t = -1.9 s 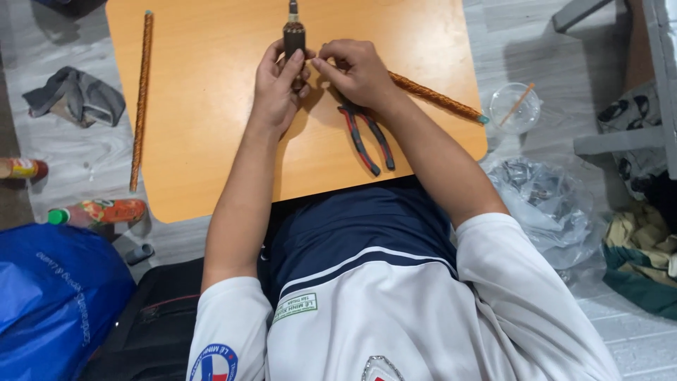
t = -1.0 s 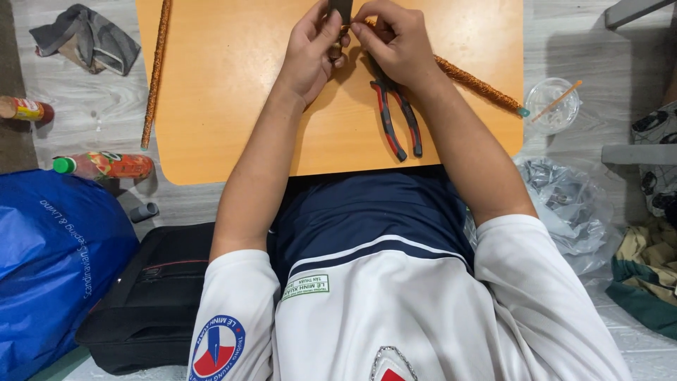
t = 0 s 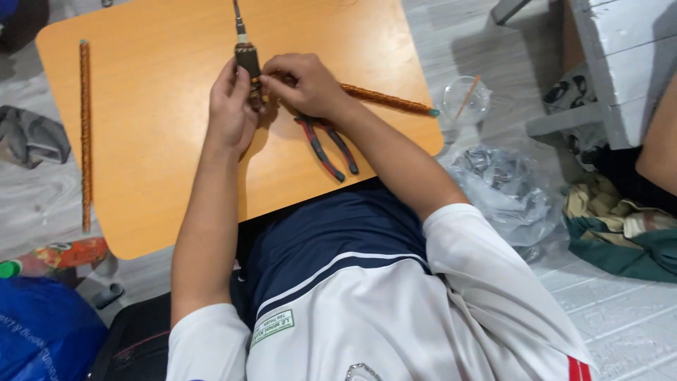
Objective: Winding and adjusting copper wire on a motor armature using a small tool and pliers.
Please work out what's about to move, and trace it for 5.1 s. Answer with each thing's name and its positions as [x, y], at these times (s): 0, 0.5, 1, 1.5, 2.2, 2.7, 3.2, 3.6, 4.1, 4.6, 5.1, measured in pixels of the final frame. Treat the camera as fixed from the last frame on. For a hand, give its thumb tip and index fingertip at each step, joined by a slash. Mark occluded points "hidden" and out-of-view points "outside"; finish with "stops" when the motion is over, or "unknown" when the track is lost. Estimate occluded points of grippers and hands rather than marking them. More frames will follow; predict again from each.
left hand: [246, 68]/[253, 54] [253, 70]/[247, 54] [248, 67]/[252, 50] [247, 70]/[254, 57] [252, 72]/[257, 56] [249, 69]/[254, 54] [244, 70]/[247, 51] [256, 70]/[253, 60] [253, 70]/[257, 68] [250, 71]/[255, 51] [253, 72]/[254, 51]

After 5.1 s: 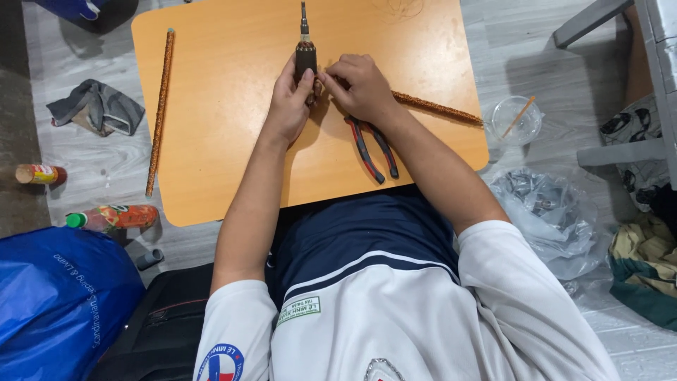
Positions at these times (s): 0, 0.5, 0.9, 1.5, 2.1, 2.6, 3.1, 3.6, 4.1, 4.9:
left hand: [312, 69]/[316, 51] [305, 66]/[312, 47] [309, 70]/[310, 45] [295, 65]/[306, 47] [310, 69]/[307, 52] [308, 69]/[314, 52] [304, 67]/[308, 49] [314, 70]/[314, 54] [315, 70]/[315, 50] [296, 65]/[308, 45]

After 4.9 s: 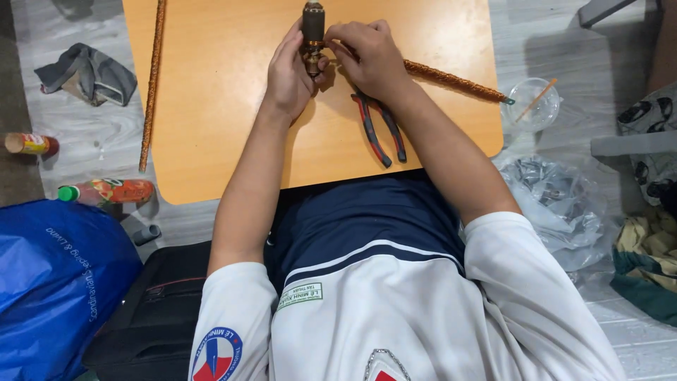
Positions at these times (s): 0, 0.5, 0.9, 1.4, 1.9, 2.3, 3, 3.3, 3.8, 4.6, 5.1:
left hand: [299, 34]/[313, 11] [305, 37]/[317, 14] [311, 30]/[317, 28] [306, 31]/[323, 19] [306, 31]/[322, 19] [301, 30]/[319, 33] [303, 27]/[317, 22] [302, 28]/[312, 16] [301, 27]/[318, 17] [321, 42]/[320, 16] [323, 42]/[321, 16]

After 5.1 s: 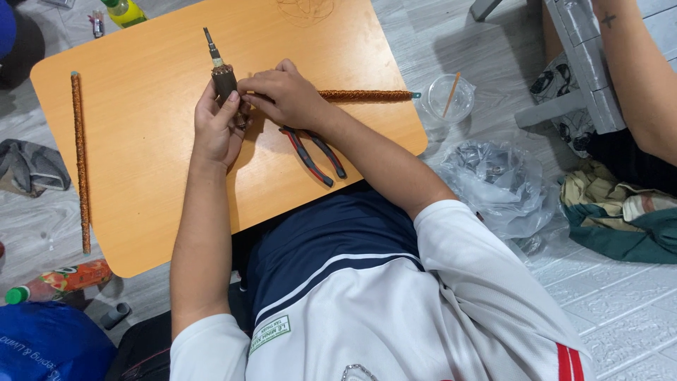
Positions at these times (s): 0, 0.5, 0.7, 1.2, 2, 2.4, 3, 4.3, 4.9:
stick wound with copper wire: [347, 95] [350, 97] [349, 102] [338, 89] [342, 82] [341, 81] [340, 84] [341, 75] [345, 69]
left hand: [238, 92]/[231, 69] [231, 88]/[231, 72] [226, 89]/[225, 70] [220, 86]/[233, 70] [224, 85]/[235, 77] [221, 83]/[230, 69] [235, 86]/[237, 73] stops
right hand: [245, 97]/[241, 96] [243, 98]/[239, 89] [246, 97]/[249, 95] [252, 92]/[246, 95] [252, 90]/[249, 92] [251, 90]/[248, 91] [251, 92]/[250, 93] [247, 87]/[262, 92] [247, 86]/[262, 95]

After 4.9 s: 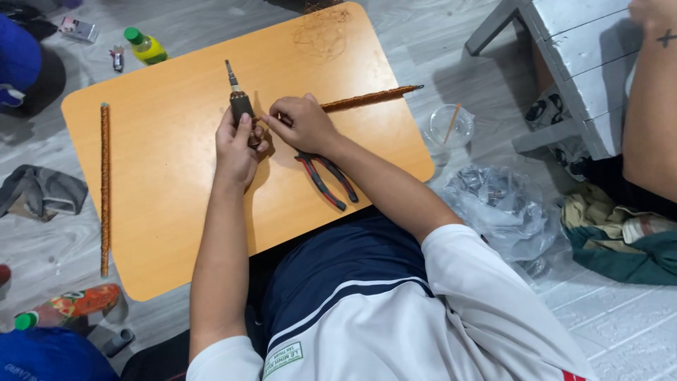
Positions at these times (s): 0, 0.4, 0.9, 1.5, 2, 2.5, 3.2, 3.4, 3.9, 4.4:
motor armature: [242, 109] [243, 109] [242, 107] [246, 110] [244, 110] [248, 112] [254, 128] [252, 128] [250, 117] [240, 112]
stick wound with copper wire: [354, 102] [353, 102] [352, 101] [354, 103] [349, 102] [342, 101] [338, 106] [338, 106] [342, 107] [345, 110]
right hand: [263, 117]/[276, 125] [263, 117]/[277, 124] [263, 116]/[276, 123] [265, 118]/[277, 125] [263, 121]/[257, 120] [272, 118]/[263, 120] [269, 119]/[268, 122] [268, 119]/[263, 121] [267, 117]/[264, 118] [265, 123]/[259, 123]

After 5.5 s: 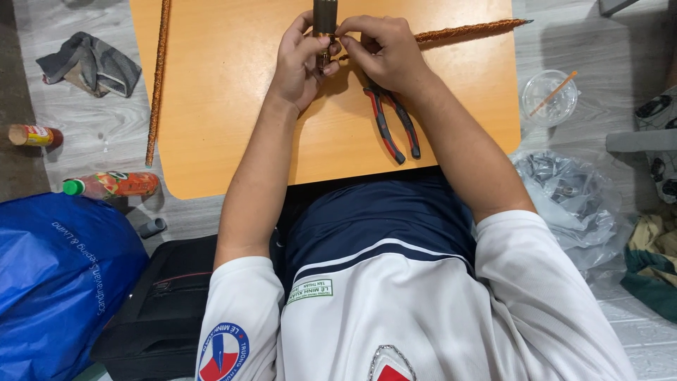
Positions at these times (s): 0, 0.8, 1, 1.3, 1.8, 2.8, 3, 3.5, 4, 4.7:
left hand: [329, 41]/[327, 21] [330, 37]/[339, 20] [325, 38]/[329, 12] [325, 26]/[321, 17] [322, 24]/[334, 16] [312, 17]/outside [310, 18]/outside [308, 14]/outside [332, 29]/[324, 5] [321, 19]/[335, 19]

